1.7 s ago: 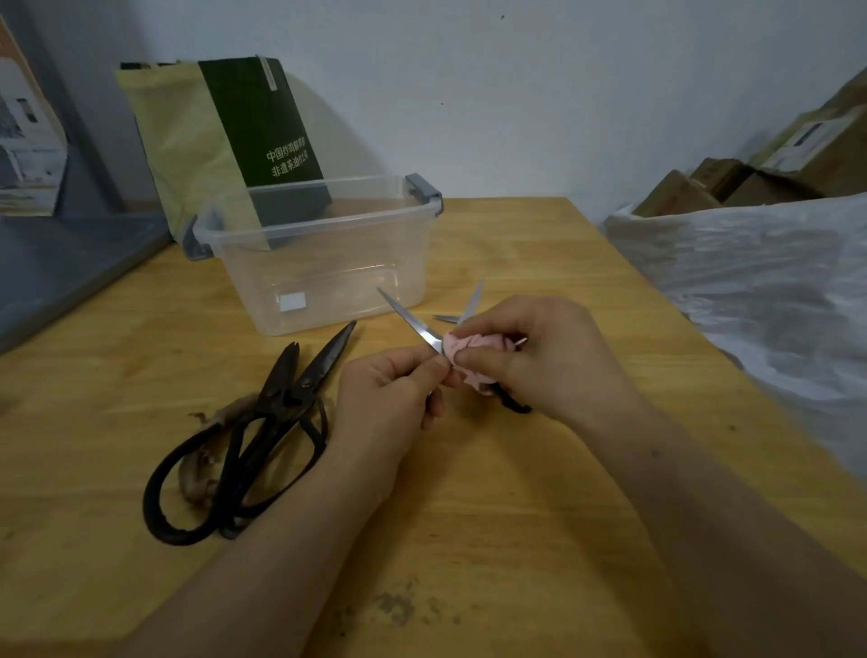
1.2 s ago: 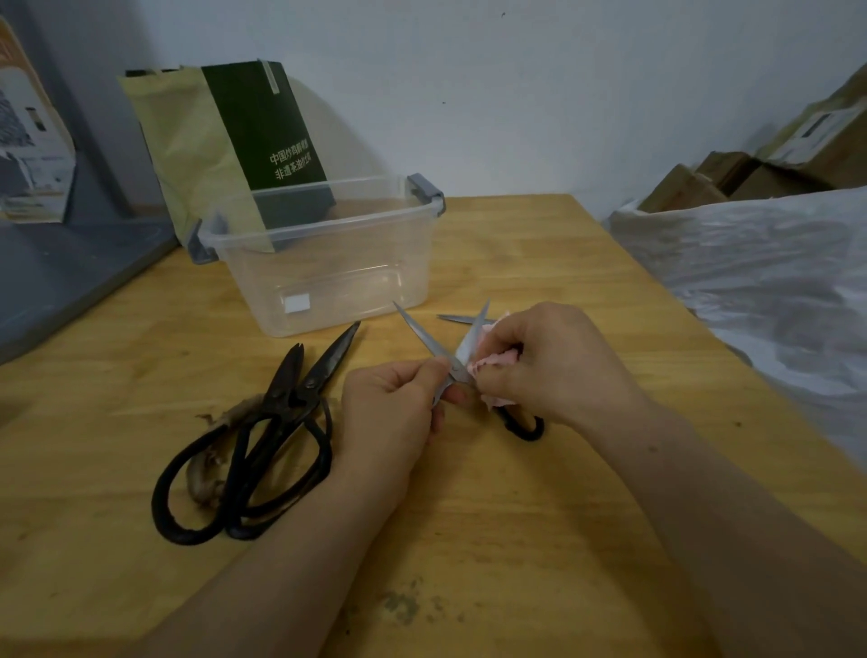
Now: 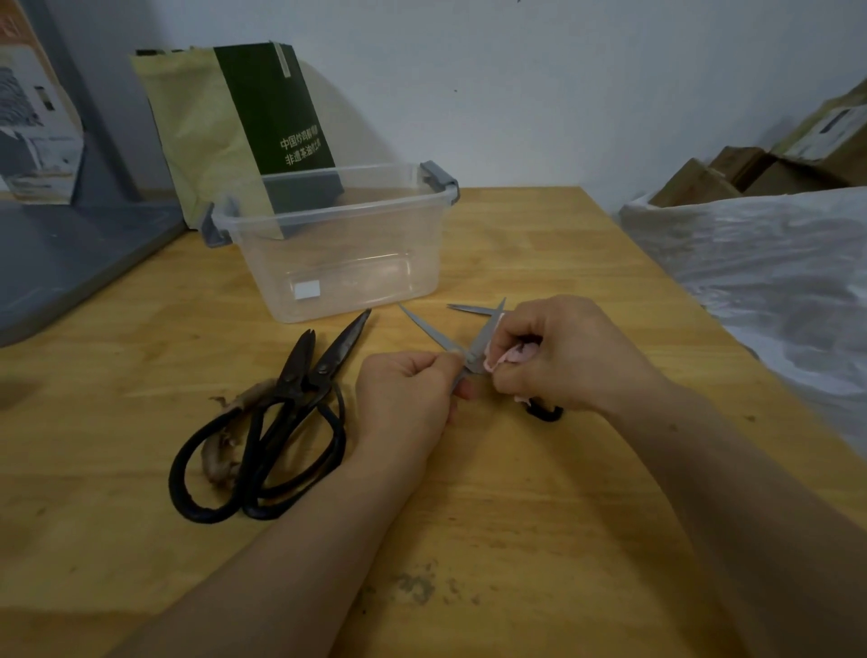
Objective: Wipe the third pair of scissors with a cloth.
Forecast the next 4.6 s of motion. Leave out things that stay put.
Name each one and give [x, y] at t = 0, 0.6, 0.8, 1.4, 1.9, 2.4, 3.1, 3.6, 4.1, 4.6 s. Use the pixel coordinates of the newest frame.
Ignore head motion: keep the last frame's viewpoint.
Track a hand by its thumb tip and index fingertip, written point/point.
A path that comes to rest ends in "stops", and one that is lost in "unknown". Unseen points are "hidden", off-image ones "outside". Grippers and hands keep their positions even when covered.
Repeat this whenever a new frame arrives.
black-handled steel scissors: [470, 361] [465, 332] [492, 311] [454, 327] [474, 337] [466, 335] [468, 331] [471, 330] [460, 337] [472, 336]
pink cloth: [513, 354] [516, 360] [523, 343] [555, 303] [507, 359] [502, 359] [501, 356] [507, 352] [520, 372] [516, 373]
left hand: [458, 346]/[480, 384] [458, 336]/[473, 353] [441, 313]/[458, 307] [457, 332]/[472, 339] [480, 348]/[488, 343] [466, 343]/[475, 336] [466, 339]/[473, 334] [468, 341]/[480, 334] [455, 336]/[462, 335] [466, 337]/[475, 338]
right hand: [495, 374]/[488, 370] [495, 366]/[500, 344] [515, 329]/[523, 316] [579, 254]/[579, 247] [479, 370]/[475, 333] [473, 340]/[467, 335] [476, 335]/[475, 342] [479, 314]/[488, 349] [493, 354]/[493, 346] [483, 350]/[482, 353]

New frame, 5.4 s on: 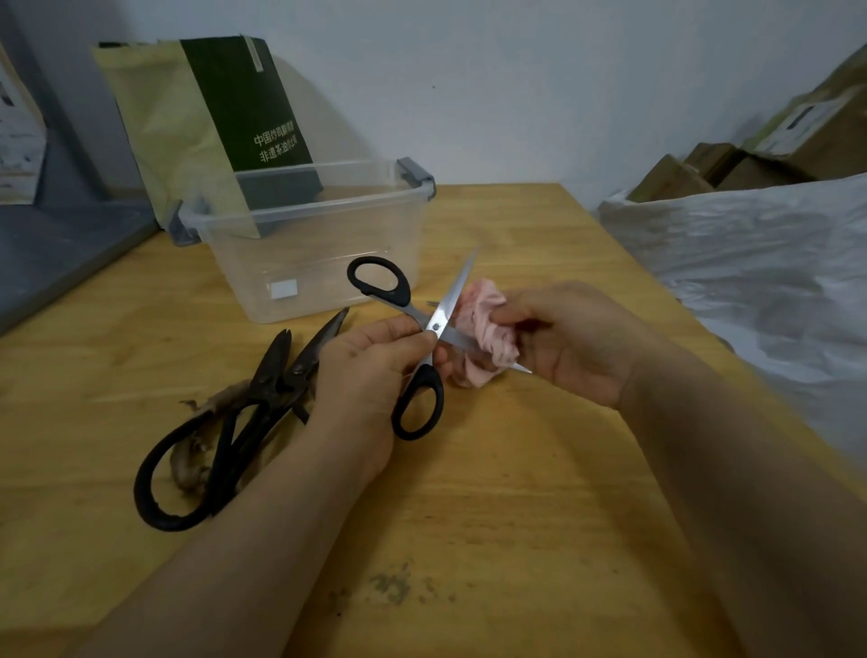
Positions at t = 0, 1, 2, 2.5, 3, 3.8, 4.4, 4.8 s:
black-handled steel scissors: [436, 328] [460, 337] [441, 338] [465, 347] [446, 343] [470, 344] [419, 312] [420, 309]
pink cloth: [482, 330] [490, 346] [480, 361] [501, 338] [481, 362] [510, 332] [496, 356] [479, 370]
left hand: [436, 338]/[442, 336] [463, 350]/[464, 336] [451, 352]/[444, 334] [459, 357]/[466, 349] [454, 356]/[456, 338] [466, 354]/[474, 350] [419, 321]/[418, 306] [417, 320]/[412, 297]
right hand: [488, 324]/[471, 323] [468, 316]/[465, 319] [452, 335]/[452, 339] [477, 311]/[471, 322] [452, 344]/[446, 345] [500, 286]/[500, 308] [472, 317]/[471, 337] [447, 365]/[448, 361]

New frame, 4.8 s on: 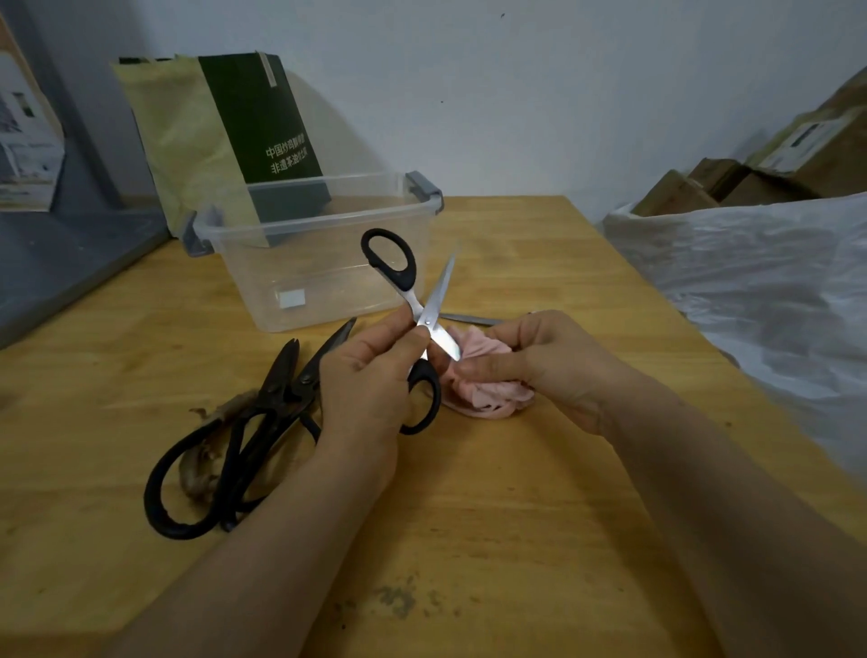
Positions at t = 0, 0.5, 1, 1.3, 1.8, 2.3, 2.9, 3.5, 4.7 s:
black-handled steel scissors: [428, 322] [447, 330] [424, 311] [413, 316] [445, 334] [453, 322] [465, 339] [457, 327] [452, 321]
pink cloth: [485, 383] [514, 389] [515, 364] [543, 341] [487, 331] [490, 359] [495, 349] [498, 368] [485, 328]
left hand: [425, 332]/[420, 309] [424, 336]/[445, 282] [431, 304]/[446, 308] [403, 303]/[428, 300] [451, 355]/[472, 336] [470, 363]/[472, 326] [482, 375]/[485, 346] [475, 371]/[478, 339] [463, 377]/[465, 316]
right hand: [454, 377]/[454, 373] [490, 379]/[477, 377] [512, 300]/[495, 315] [564, 280]/[569, 293] [497, 274]/[470, 313] [454, 328]/[454, 331] [461, 315]/[472, 348] [455, 333]/[463, 344] [450, 352]/[459, 305]

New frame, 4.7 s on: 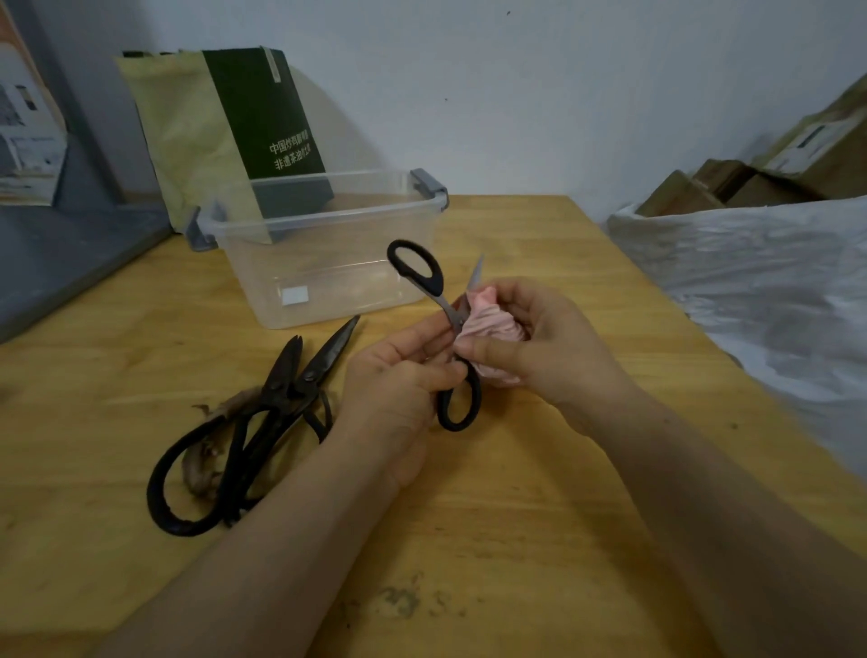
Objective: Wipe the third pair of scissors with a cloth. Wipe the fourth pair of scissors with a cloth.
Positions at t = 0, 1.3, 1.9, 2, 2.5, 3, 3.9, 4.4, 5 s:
black-handled steel scissors: [458, 319] [473, 312] [445, 319] [444, 317] [306, 340] [427, 352] [261, 406] stops
scissors with red-and-white marked black handle: [487, 317] [487, 317] [487, 317] [487, 317] [487, 317] [487, 317] [530, 326] [550, 332] [543, 244]
pink cloth: [490, 327] [506, 354] [521, 389] [520, 382] [511, 366] [468, 435] [574, 405] [579, 429] [557, 384]
left hand: [468, 376]/[471, 315] [470, 362]/[479, 314] [464, 372]/[416, 230] [447, 357]/[402, 231] [331, 383]/[267, 394] [430, 411]/[401, 369] [470, 351]/[476, 346] [507, 357]/[504, 355] [505, 286]/[491, 323]
right hand: [455, 350]/[465, 303] [488, 286]/[495, 327] [486, 355]/[491, 354] [495, 342]/[498, 346] [503, 282]/[492, 312] [423, 336]/[418, 353] [569, 329]/[564, 303] [548, 343]/[565, 354] [560, 274]/[542, 304]

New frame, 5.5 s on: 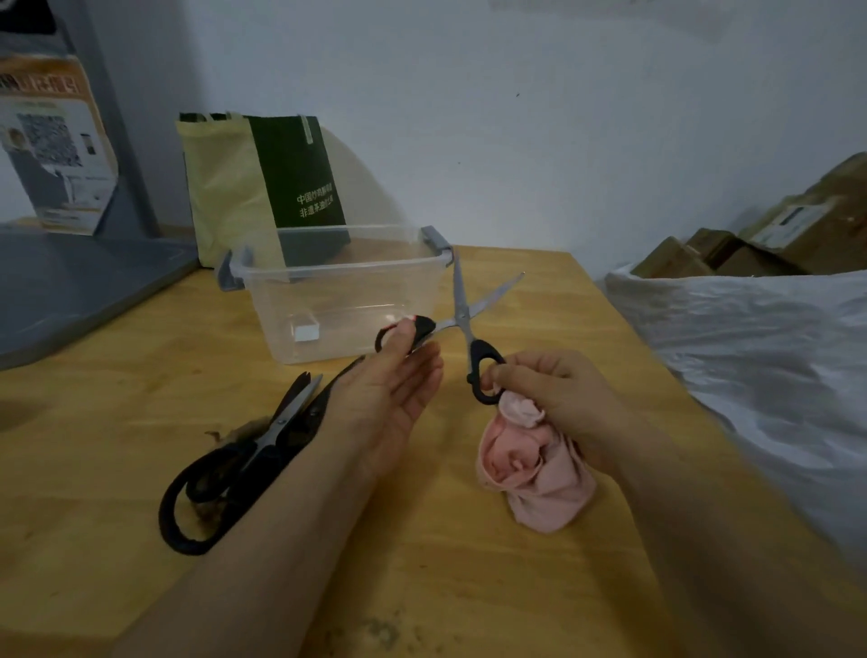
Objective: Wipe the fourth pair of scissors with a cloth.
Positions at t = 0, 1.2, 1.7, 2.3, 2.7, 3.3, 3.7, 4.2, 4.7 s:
scissors with red-and-white marked black handle: [462, 317] [436, 369] [436, 373] [435, 379] [456, 393] [448, 391] [439, 383] [436, 377] [441, 389]
pink cloth: [532, 464] [466, 396] [465, 394] [471, 418] [490, 401] [478, 406] [472, 412] [462, 404] [491, 427]
left hand: [420, 330]/[431, 335] [453, 396]/[472, 419] [448, 399]/[469, 419] [444, 396]/[465, 414] [450, 404]/[466, 422] [446, 401]/[462, 416] [446, 399]/[463, 422] [446, 399]/[465, 424] [437, 399]/[455, 415]
right hand: [490, 372]/[485, 390] [447, 377]/[446, 376] [452, 378]/[450, 380] [446, 386]/[442, 378] [478, 365]/[474, 367] [469, 372]/[463, 377] [454, 381]/[455, 381] [451, 369]/[452, 375] [458, 396]/[457, 393]

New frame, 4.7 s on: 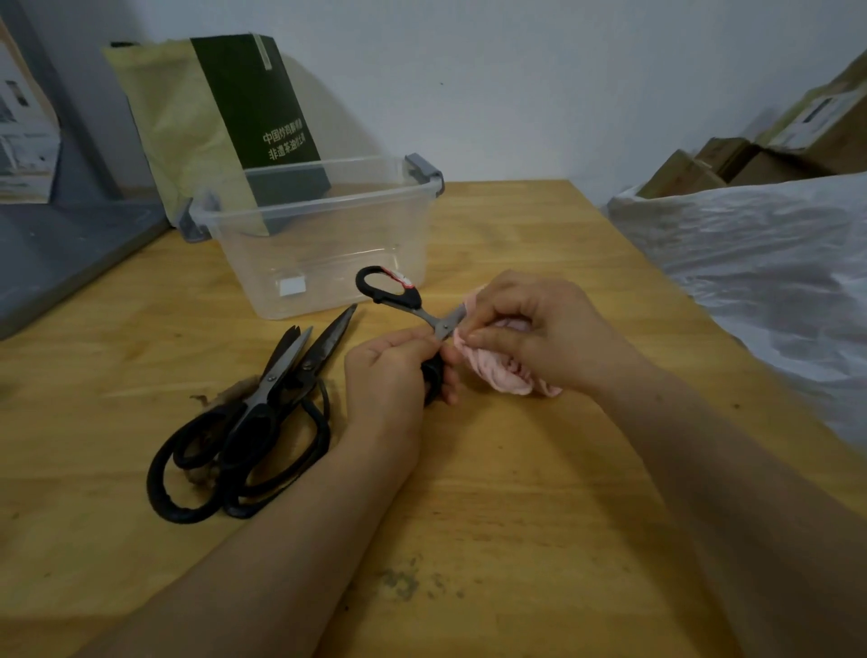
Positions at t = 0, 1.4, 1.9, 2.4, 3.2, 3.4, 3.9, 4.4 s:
scissors with red-and-white marked black handle: [443, 327] [449, 324] [449, 309] [451, 304] [445, 304] [448, 313] [449, 311] [438, 304]
pink cloth: [500, 364] [560, 308] [513, 348] [495, 359] [488, 365] [497, 369] [496, 372] [484, 369]
left hand: [439, 339]/[460, 354] [445, 328]/[462, 348] [437, 309]/[457, 332] [446, 309]/[467, 330] [439, 305]/[458, 339] [439, 307]/[457, 330] [439, 308]/[456, 329] [431, 305]/[450, 332]
right hand: [461, 334]/[461, 331] [592, 248]/[588, 247] [485, 300]/[481, 299] [450, 322]/[453, 330] [446, 314]/[448, 342] [462, 338]/[448, 336] [460, 338]/[450, 335] [448, 317]/[442, 331]

